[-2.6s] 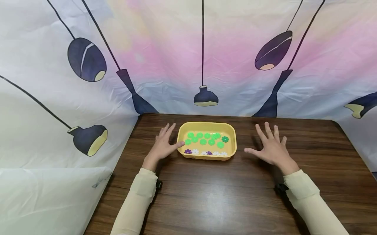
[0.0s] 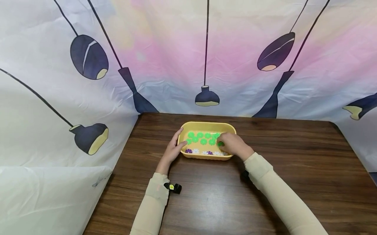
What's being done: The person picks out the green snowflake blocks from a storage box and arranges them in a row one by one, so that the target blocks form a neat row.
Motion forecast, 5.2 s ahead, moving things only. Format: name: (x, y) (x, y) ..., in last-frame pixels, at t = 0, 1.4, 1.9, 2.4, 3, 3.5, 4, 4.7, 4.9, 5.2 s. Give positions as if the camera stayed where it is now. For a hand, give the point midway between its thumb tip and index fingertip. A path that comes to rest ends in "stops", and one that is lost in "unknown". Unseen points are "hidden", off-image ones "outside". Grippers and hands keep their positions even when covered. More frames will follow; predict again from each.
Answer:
light green snowflake block: (220, 144) (220, 142) (223, 139) (229, 136) (238, 134) (247, 136) (250, 138) (249, 141) stops
right hand: (216, 148) (212, 144) (214, 141) (221, 138) (230, 136) (239, 138) (243, 140) (242, 144) stops

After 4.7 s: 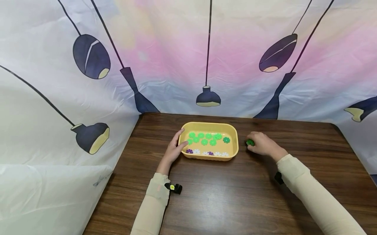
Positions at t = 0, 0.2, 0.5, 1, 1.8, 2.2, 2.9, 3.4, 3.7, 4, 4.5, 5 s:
right hand: (243, 145) (242, 145) (243, 146) (243, 146) (238, 138) (230, 132) (217, 137) (214, 141) (215, 143) (215, 143) (213, 137) (214, 140)

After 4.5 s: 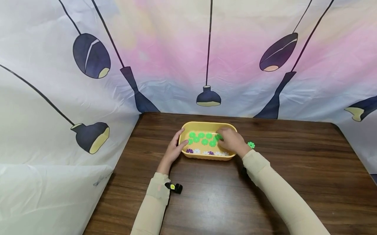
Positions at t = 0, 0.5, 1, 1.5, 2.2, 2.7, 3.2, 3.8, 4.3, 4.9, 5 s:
light green snowflake block: (219, 137) (219, 137) (220, 137) (229, 134) (244, 135) (256, 141) (260, 144) stops
right hand: (214, 137) (214, 139) (213, 138) (221, 135) (236, 136) (248, 142) (253, 145) (253, 147) (253, 146) (249, 140) (247, 139)

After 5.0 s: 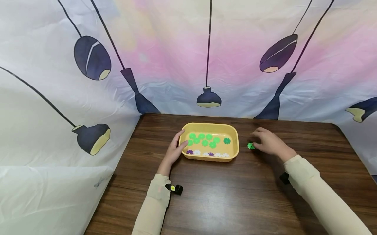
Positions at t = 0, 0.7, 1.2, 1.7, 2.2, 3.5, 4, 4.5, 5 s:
right hand: (247, 140) (229, 132) (218, 136) (219, 141) (219, 142) (217, 142) (217, 142) (217, 140) (221, 138)

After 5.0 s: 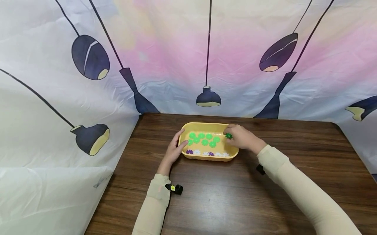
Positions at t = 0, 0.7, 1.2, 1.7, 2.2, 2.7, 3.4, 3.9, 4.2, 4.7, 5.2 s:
dark green snowflake block: (229, 136) (239, 134) (249, 135) (258, 139) (265, 142) (269, 144) stops
right hand: (221, 138) (230, 135) (240, 137) (249, 140) (257, 142) (262, 145) (262, 148) (262, 148) (261, 146) (256, 135) (244, 130)

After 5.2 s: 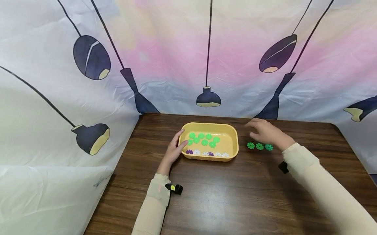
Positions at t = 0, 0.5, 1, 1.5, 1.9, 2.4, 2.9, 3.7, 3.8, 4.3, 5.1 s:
light green snowflake block: (216, 140) (216, 140) (216, 140) (216, 140) (216, 139) (217, 140) (218, 140) (218, 138) (218, 138) (223, 137) (235, 135)
right hand: (243, 130) (227, 130) (218, 133) (212, 137) (211, 141) (216, 143) (212, 143) (211, 140) (211, 140) (214, 139) (228, 137)

